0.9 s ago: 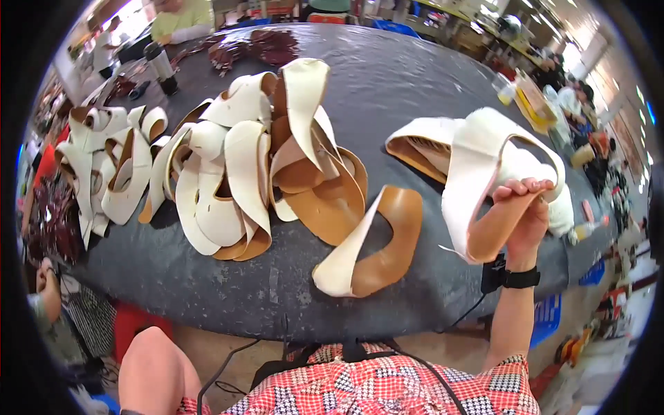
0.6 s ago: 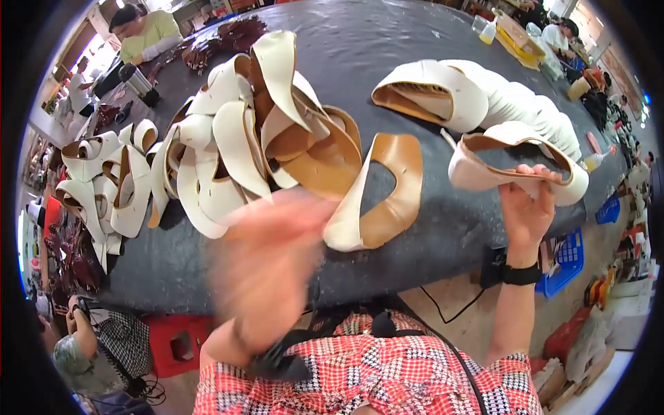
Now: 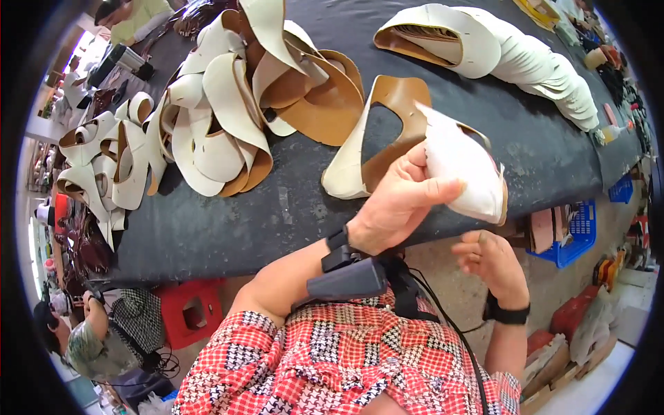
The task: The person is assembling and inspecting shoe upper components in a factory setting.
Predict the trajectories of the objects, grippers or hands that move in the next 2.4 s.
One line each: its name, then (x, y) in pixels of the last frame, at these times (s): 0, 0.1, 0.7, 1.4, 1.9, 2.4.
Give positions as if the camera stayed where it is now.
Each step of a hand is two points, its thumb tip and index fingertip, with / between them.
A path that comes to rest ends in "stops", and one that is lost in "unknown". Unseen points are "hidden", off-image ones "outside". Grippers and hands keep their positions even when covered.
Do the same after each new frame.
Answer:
white shoe upper with tan lining: (464, 166) (473, 163) (469, 173) (426, 178) (409, 155) (406, 149)
left hand: (459, 185)/(470, 149) (467, 193)/(474, 155) (464, 220)/(473, 184) (406, 214)/(424, 170) (392, 217)/(389, 206) (387, 195)/(386, 191)
right hand: (484, 233)/(473, 231) (501, 239)/(501, 224) (491, 205)/(488, 188) (461, 197)/(446, 189) (419, 193)/(421, 180) (416, 181)/(416, 173)

